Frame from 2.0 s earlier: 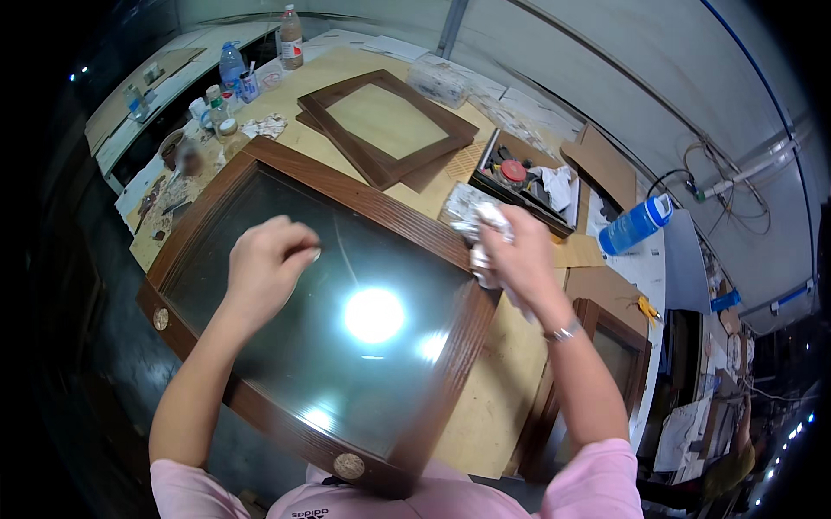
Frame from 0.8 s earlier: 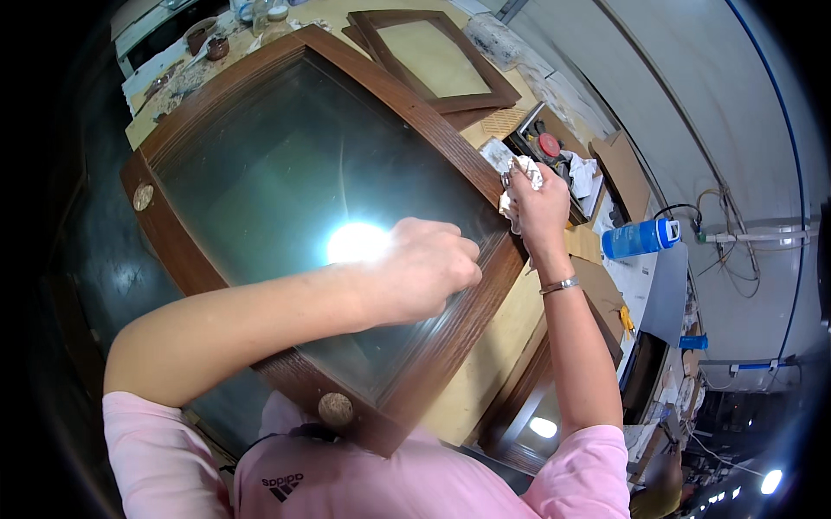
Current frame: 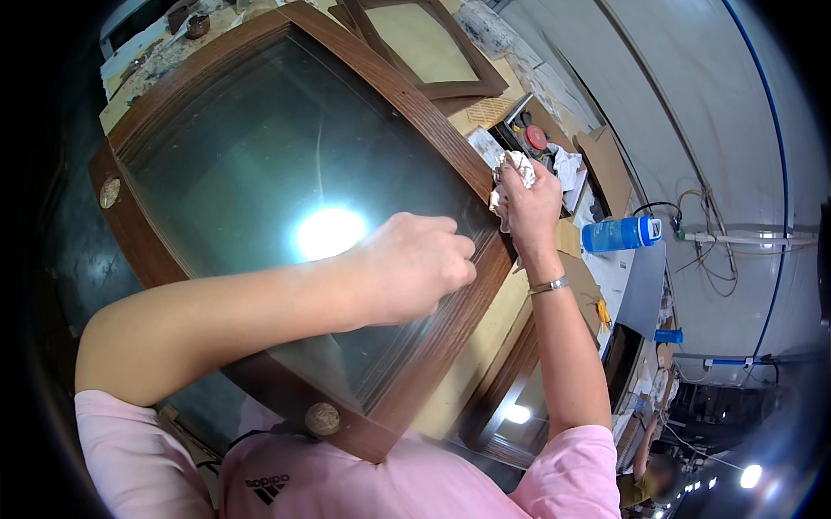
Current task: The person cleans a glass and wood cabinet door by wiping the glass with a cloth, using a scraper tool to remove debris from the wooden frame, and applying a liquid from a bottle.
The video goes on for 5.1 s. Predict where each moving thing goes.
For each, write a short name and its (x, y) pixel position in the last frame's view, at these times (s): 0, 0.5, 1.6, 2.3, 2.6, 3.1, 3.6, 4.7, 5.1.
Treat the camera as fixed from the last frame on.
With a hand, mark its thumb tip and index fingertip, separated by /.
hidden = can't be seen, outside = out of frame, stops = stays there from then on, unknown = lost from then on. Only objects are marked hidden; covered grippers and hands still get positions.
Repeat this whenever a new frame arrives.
wood-framed glass cabinet door: (286, 192) (288, 193) (289, 194) (291, 193) (290, 191) (291, 193) (292, 194) (311, 216) (342, 220)
crumpled white cloth: (510, 178) (509, 179) (510, 178) (511, 178) (513, 172) (509, 178) (509, 176) (447, 321) (469, 298)
left hand: (434, 276)/(439, 282) (430, 277)/(439, 280) (425, 275)/(437, 275) (421, 288)/(429, 293) (463, 229)/(474, 230) (424, 294)/(430, 298) (427, 276)/(441, 276) (216, 315)/(233, 314) (295, 354)/(320, 348)
right hand: (504, 166)/(507, 177) (502, 168)/(505, 178) (505, 168)/(506, 178) (505, 168)/(507, 180) (503, 166)/(507, 177) (501, 167)/(504, 178) (502, 167)/(506, 178) (458, 352)/(454, 335) (465, 306)/(477, 304)

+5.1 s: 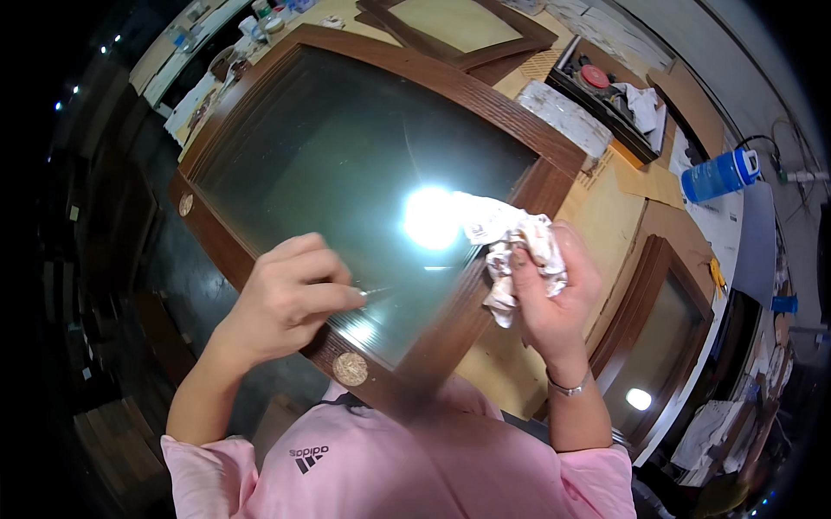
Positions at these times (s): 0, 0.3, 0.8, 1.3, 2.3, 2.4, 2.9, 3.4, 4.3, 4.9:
wood-framed glass cabinet door: (364, 182) (365, 183) (366, 183) (362, 189) (363, 191) (364, 190) (356, 190) (350, 190) (337, 181) (309, 149)
crumpled white cloth: (514, 244) (494, 262) (499, 139) (490, 140) (487, 138) (487, 137) (486, 137) (488, 137) (502, 142) (340, 248)
silver scraper blade: (378, 292) (391, 342) (419, 362) (421, 363) (387, 376) (381, 379) (380, 379) (414, 393) (252, 241) (194, 173)
left hand: (334, 308)/(353, 300) (354, 339)/(376, 338) (386, 364)/(407, 356) (386, 367)/(406, 357) (364, 384)/(377, 378) (359, 384)/(373, 377) (356, 389)/(368, 382) (384, 407)/(399, 397) (242, 245)/(237, 236) (182, 174)/(186, 167)
right hand: (511, 254)/(525, 251) (494, 288)/(501, 273) (494, 159)/(504, 154) (495, 159)/(506, 153) (487, 157)/(502, 148) (486, 158)/(501, 149) (490, 155)/(503, 148) (491, 153)/(505, 148) (500, 161)/(517, 160) (313, 311)/(311, 259)

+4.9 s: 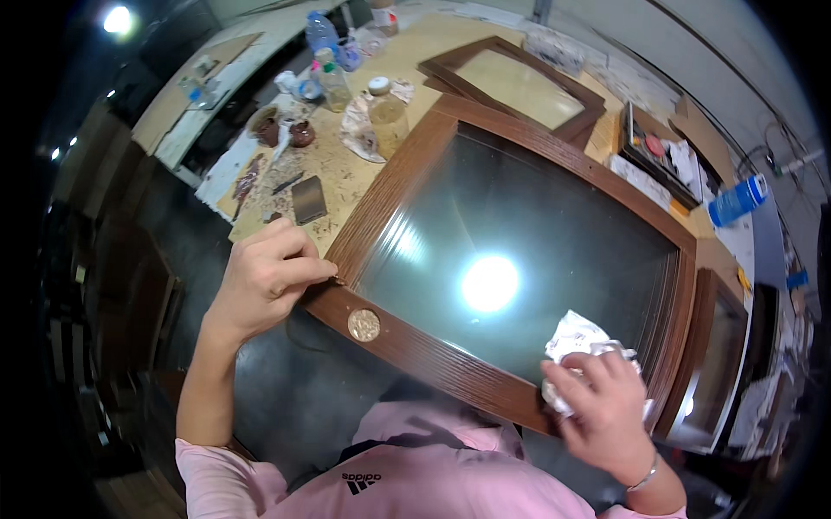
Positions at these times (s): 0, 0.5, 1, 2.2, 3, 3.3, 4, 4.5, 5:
wood-framed glass cabinet door: (513, 253) (516, 254) (517, 253) (518, 267) (521, 273) (521, 271) (532, 282) (548, 256) (546, 263)
crumpled white cloth: (584, 348) (567, 379) (564, 384) (573, 356) (577, 364) (577, 361) stops
silver scraper blade: (339, 278) (336, 284) (324, 293) hidden hidden hidden (357, 203) (319, 240) (313, 244)
left hand: (313, 277)/(326, 270) (308, 268)/(323, 266) (300, 286)/(317, 280) (346, 275)/(353, 275) (358, 277)/(364, 271) (363, 280)/(369, 275) (341, 195)/(351, 191) (307, 238)/(312, 234) (240, 220)/(236, 221)
right hand: (557, 406)/(560, 364) (516, 430)/(534, 394) (514, 437)/(531, 397) (541, 352)/(548, 367) (543, 360)/(549, 374) (545, 358)/(549, 375) (546, 361)/(551, 378) (545, 365)/(551, 381) (553, 367)/(561, 381)

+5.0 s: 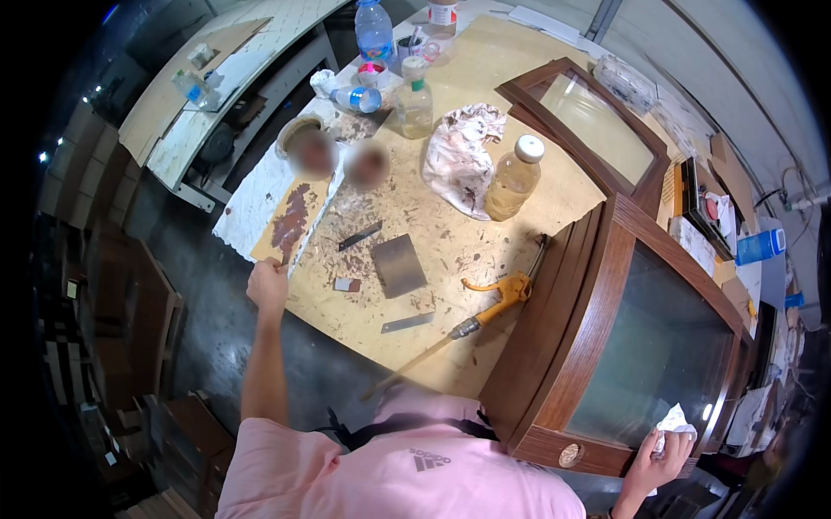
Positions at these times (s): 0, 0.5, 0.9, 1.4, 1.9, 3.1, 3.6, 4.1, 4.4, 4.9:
wood-framed glass cabinet door: (656, 350) (658, 351) (658, 350) (652, 361) (649, 372) stops
putty knife coated in brown filler: (284, 256) (283, 254) (276, 253) (497, 403) (521, 412) (509, 413) (511, 411) (510, 412) (510, 415) (505, 401)
left hand: (284, 267)/(277, 267) (279, 265)/(273, 268) (278, 263)/(275, 266) (455, 379)/(456, 373) (488, 394)/(480, 391) (473, 397)/(481, 392) (475, 395)/(491, 389) (475, 398)/(490, 391) (481, 391)/(489, 386) (473, 378)/(479, 378)
right hand: (659, 432)/(662, 440) (660, 431)/(664, 437) (657, 431)/(661, 438) (647, 428)/(654, 437) stops

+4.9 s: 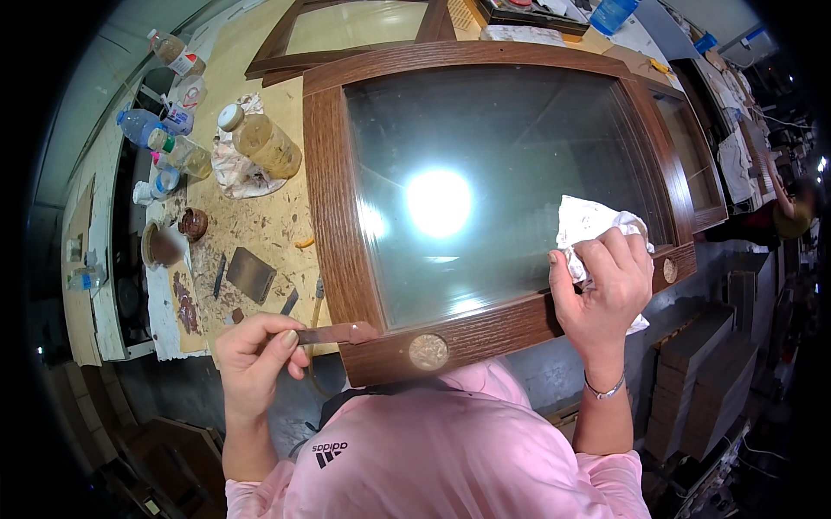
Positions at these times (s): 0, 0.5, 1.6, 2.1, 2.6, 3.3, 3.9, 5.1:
wood-framed glass cabinet door: (496, 191) (496, 191) (476, 160) stops
crumpled white cloth: (595, 224) (594, 225) (574, 178) stops
putty knife coated in brown filler: (335, 333) (332, 337) (277, 347) (254, 332) (241, 308) (221, 285) (207, 300) (200, 300)
narrow black blade: (219, 275) (219, 275) (219, 275) (219, 275) (228, 266) (202, 289) (197, 317) (183, 324)
left hand: (288, 332)/(298, 329) (281, 332)/(292, 333) (295, 377)/(290, 367) (240, 307)/(239, 303) (237, 279)/(232, 278) (214, 302)/(216, 301) (209, 320)/(205, 315) (197, 333)/(196, 336)
right hand: (556, 256)/(580, 268) (555, 257)/(579, 269) (329, 419)/(296, 359) (266, 352)/(263, 360) (249, 323)/(247, 331) (228, 295)/(227, 303) (213, 308)/(217, 316) (205, 304)/(207, 314)

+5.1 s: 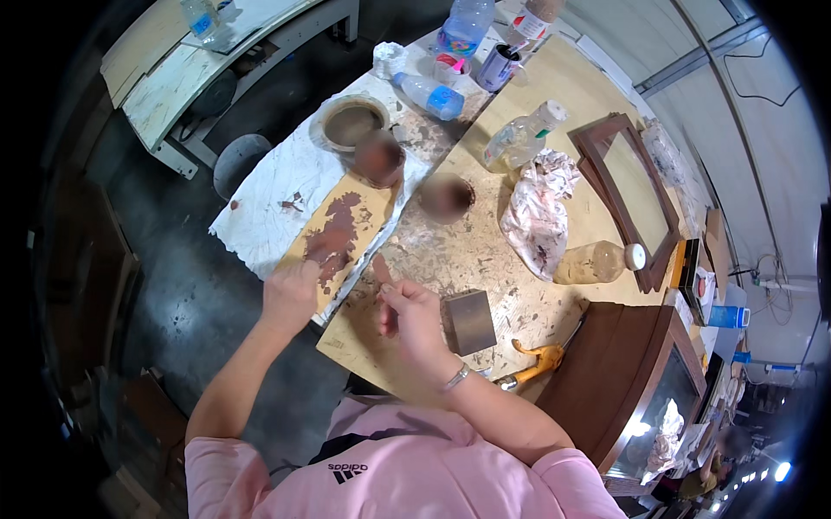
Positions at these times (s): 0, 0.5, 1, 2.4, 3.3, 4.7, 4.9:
putty knife coated in brown filler: (383, 274) (384, 270) (372, 277) (383, 288) (381, 297) (374, 307) (368, 307)
narrow black blade: (318, 258) (336, 268) (367, 291) (278, 221) (250, 198) (217, 208) (269, 208)
left hand: (312, 274)/(311, 278) (348, 291)/(344, 295) (347, 295)/(346, 298) (268, 236)/(265, 232) (249, 211)/(244, 211) (218, 223)/(213, 221) (262, 220)/(258, 217)
right hand: (385, 284)/(382, 299) (391, 285)/(385, 291) (372, 299)/(379, 297) (383, 303)/(390, 310) (384, 310)/(388, 315) (382, 322)/(379, 320) (377, 320)/(377, 322)

